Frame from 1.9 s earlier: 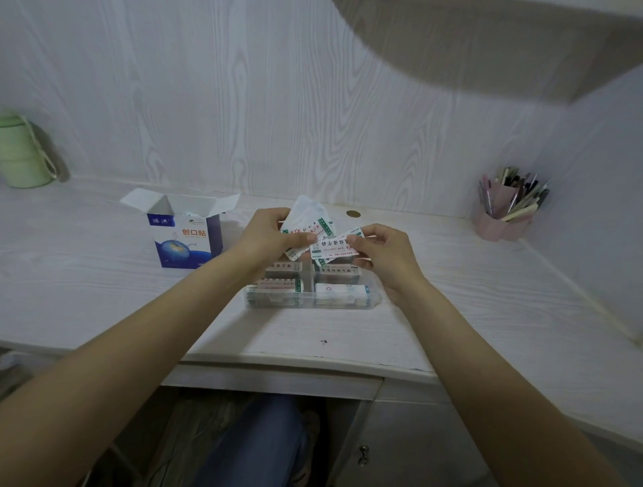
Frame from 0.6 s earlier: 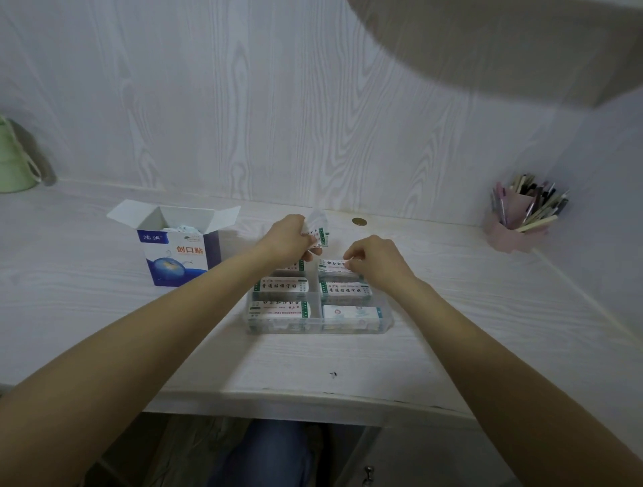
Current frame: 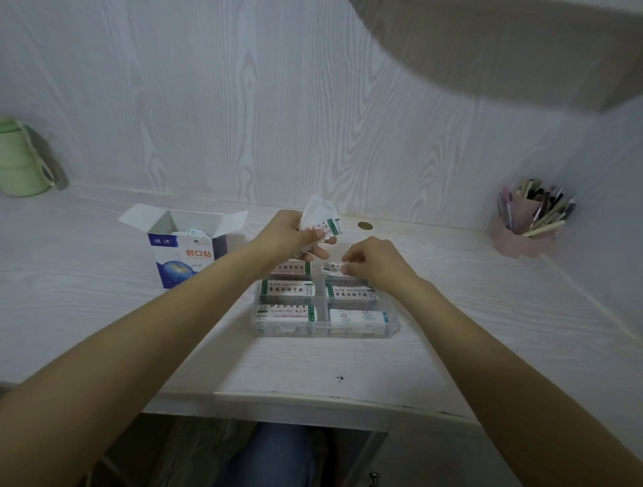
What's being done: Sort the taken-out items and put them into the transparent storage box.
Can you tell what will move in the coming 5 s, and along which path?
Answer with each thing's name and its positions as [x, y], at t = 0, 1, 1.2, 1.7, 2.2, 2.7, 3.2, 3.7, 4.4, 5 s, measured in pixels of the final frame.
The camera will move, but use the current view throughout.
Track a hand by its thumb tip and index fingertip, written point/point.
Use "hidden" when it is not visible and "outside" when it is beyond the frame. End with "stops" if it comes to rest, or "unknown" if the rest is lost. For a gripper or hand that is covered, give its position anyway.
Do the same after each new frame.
bunch of wrapped bandages: [320, 220] [318, 222] [307, 214] [316, 234] [323, 233] [330, 240] [319, 222] [319, 239] [286, 242] [258, 245]
wrapped bandage strip: hidden [344, 240] [352, 247] [345, 270] [344, 270] [341, 272] [339, 272] [351, 271] hidden hidden
wrapped bandage strip: hidden hidden hidden hidden hidden hidden hidden hidden [302, 265] [285, 281]
left hand: [323, 231]/[326, 229] [329, 232]/[328, 238] [311, 222]/[316, 228] [316, 243]/[319, 253] [319, 239]/[322, 250] [325, 246]/[327, 257] [318, 228]/[324, 238] [335, 251]/[338, 248] [296, 254]/[302, 257] [260, 255]/[268, 252]
right hand: [343, 266]/[343, 260] [356, 234]/[366, 231] [366, 241]/[364, 233] [360, 261]/[359, 255] [362, 262]/[363, 261] [350, 265]/[349, 266] [341, 268]/[344, 267] [338, 233]/[339, 229] [314, 255]/[319, 246] [296, 278]/[300, 272]

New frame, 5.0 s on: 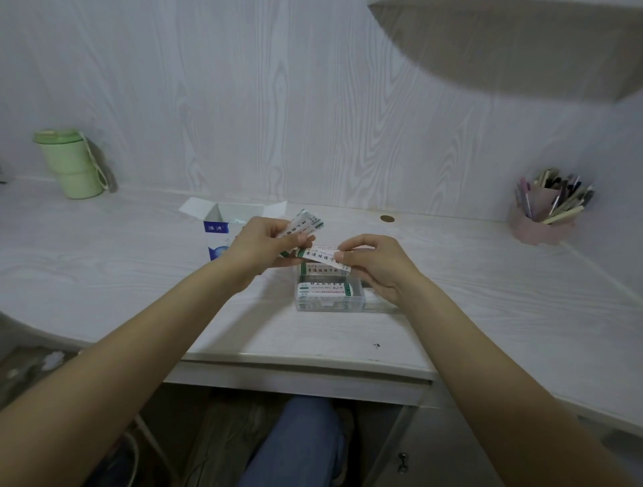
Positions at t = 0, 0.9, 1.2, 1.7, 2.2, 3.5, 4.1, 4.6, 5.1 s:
bunch of wrapped bandages: [300, 228] [303, 236] [306, 243] [311, 236] [328, 227] [364, 224] [351, 221] [372, 236] [387, 262]
wrapped bandage strip: [325, 258] [322, 270] [321, 272] [328, 270] stops
wrapped bandage strip: hidden hidden hidden hidden [362, 242] [378, 255] stops
wrapped bandage strip: hidden hidden hidden hidden hidden [377, 242] [384, 268] [385, 270] hidden
left hand: [303, 236]/[308, 235] [304, 241]/[308, 245] [306, 249]/[308, 253] [326, 247]/[327, 251] [329, 227]/[332, 234] [366, 227]/[371, 240] [344, 213]/[360, 233] [367, 234]/[366, 241] [375, 256]/[372, 250]
right hand: [334, 257]/[338, 251] [331, 260]/[330, 259] [327, 264]/[327, 265] [325, 238]/[324, 230] [373, 233]/[376, 223] [386, 235]/[387, 233] [394, 263]/[390, 262] [386, 230]/[383, 226] [398, 255]/[397, 254]

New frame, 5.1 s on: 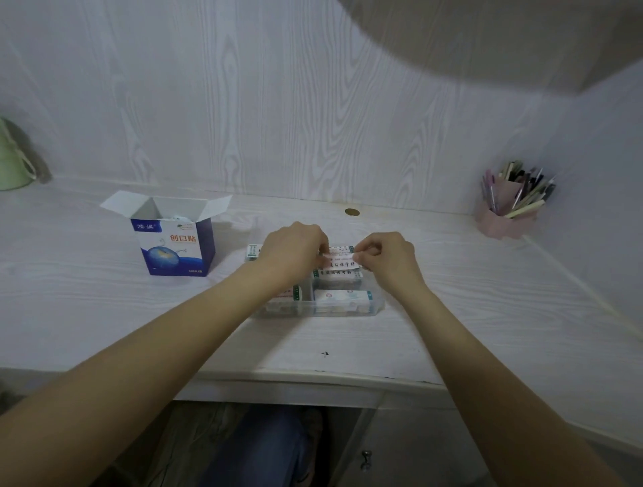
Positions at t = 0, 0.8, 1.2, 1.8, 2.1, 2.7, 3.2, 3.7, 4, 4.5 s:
blue and white bandage carton: [173, 240] [173, 240] [173, 240] [180, 244] [173, 244] [156, 254] [160, 254] [170, 242] stops
bunch of wrapped bandages: [341, 262] [337, 273] [337, 275] [337, 275] [337, 275] [337, 275] [337, 275] hidden hidden hidden
bunch of wrapped bandages: hidden hidden hidden hidden hidden [161, 249] [153, 232] [191, 202] [219, 221] [262, 221]
left hand: [328, 256]/[327, 248] [321, 263]/[327, 261] [318, 237]/[316, 232] [173, 245]/[168, 178] [157, 253]/[155, 185] [137, 277]/[142, 210] [137, 261]/[144, 199] [163, 218]/[177, 170] [211, 212]/[226, 231] [261, 229]/[270, 232]
right hand: [354, 253]/[353, 253] [346, 266]/[350, 267] [338, 244]/[338, 248] [193, 211]/[197, 190] [192, 212]/[191, 206] [170, 239]/[172, 228] [158, 217]/[166, 218] [211, 197]/[204, 201] [233, 221]/[216, 214] [283, 241]/[287, 225]

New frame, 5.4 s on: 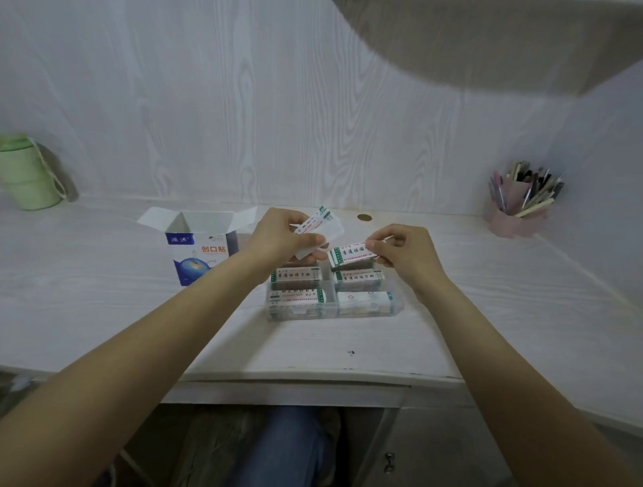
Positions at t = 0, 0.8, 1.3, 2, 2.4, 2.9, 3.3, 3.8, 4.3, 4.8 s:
bunch of wrapped bandages: [318, 229] [323, 229] [315, 223] [326, 221] [314, 229] [315, 226] [326, 235] [354, 245] [362, 265] [360, 275]
wrapped bandage strip: [354, 253] [350, 275] [346, 277] [358, 274] [358, 274] hidden hidden hidden hidden hidden
wrapped bandage strip: hidden hidden hidden [336, 235] [354, 250] [349, 275] [361, 274] [361, 274] hidden hidden
left hand: [322, 240]/[321, 232] [325, 239]/[324, 229] [317, 234]/[317, 223] [333, 231]/[338, 230] [317, 227]/[319, 229] [318, 224]/[320, 224] [335, 245]/[334, 238] [353, 241]/[357, 251] [353, 259]/[352, 255] [339, 270]/[347, 270]
right hand: [367, 243]/[368, 244] [361, 269]/[365, 268] [345, 275]/[345, 273] [344, 232]/[345, 230] [368, 249]/[369, 243] [358, 269]/[357, 270] [348, 230]/[344, 225] [366, 241]/[365, 231] [375, 256]/[373, 253] [368, 267]/[373, 263]

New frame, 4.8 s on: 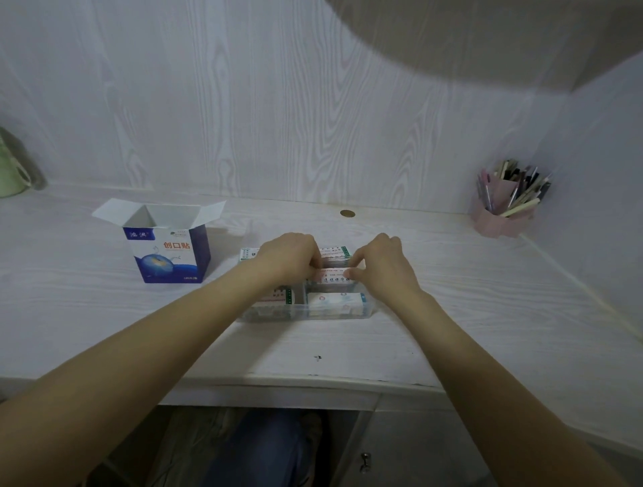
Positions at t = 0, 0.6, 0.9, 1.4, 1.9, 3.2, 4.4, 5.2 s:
blue and white bandage carton: [166, 246] [166, 246] [166, 246] [166, 246] [166, 246] [157, 259] [167, 261] [169, 248]
wrapped bandage strip: [335, 253] [335, 253] [330, 256] [329, 257] [321, 255] stops
bunch of wrapped bandages: hidden hidden hidden hidden hidden hidden [158, 225] [177, 173]
left hand: [312, 269]/[321, 269] [312, 244]/[314, 246] [314, 245]/[316, 243] [318, 255]/[321, 248] [315, 242]/[315, 235] [146, 282]/[146, 217] [137, 259]/[153, 207] [181, 180]/[175, 187]
right hand: [343, 266]/[349, 262] [354, 238]/[354, 244] [344, 239]/[360, 249] [341, 248]/[358, 251] [347, 233]/[363, 247] [155, 245]/[149, 228] [168, 209]/[171, 217] [190, 170]/[179, 161]

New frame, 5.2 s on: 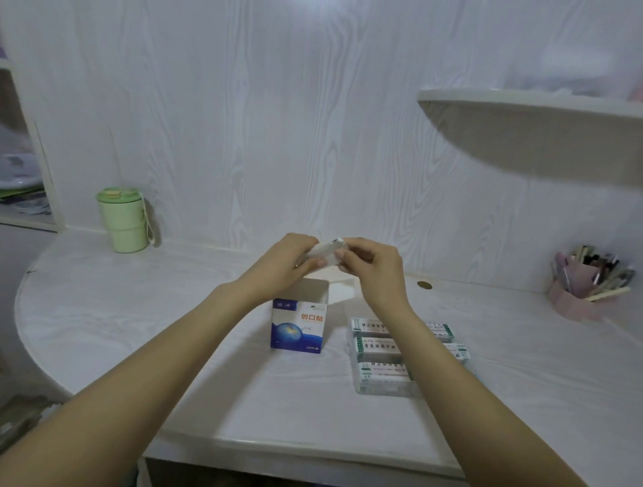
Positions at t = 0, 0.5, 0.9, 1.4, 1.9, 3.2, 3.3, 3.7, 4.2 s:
bunch of wrapped bandages: [325, 253] [374, 283] [406, 302] [398, 294] [406, 293] [425, 304] [421, 302] [415, 300] [412, 301]
wrapped bandage strip: hidden [394, 306] [445, 323] [449, 343] [436, 352] [450, 353] [450, 353] hidden hidden
wrapped bandage strip: hidden hidden hidden hidden hidden [446, 324] [453, 319] [442, 344] [429, 350]
left hand: [329, 259]/[317, 263] [385, 293]/[394, 295] [416, 311]/[419, 317] [402, 293]/[400, 296] [410, 294]/[409, 296] [437, 317]/[435, 307] [430, 312]/[427, 304] [424, 307]/[419, 299] [421, 309]/[417, 301]
right hand: [339, 252]/[332, 244] [395, 292]/[394, 294] [448, 297]/[437, 313] [450, 333]/[447, 329] [450, 345]/[435, 346] [463, 318]/[463, 315] [470, 310]/[467, 315] [448, 336]/[444, 332] [443, 344]/[437, 345]

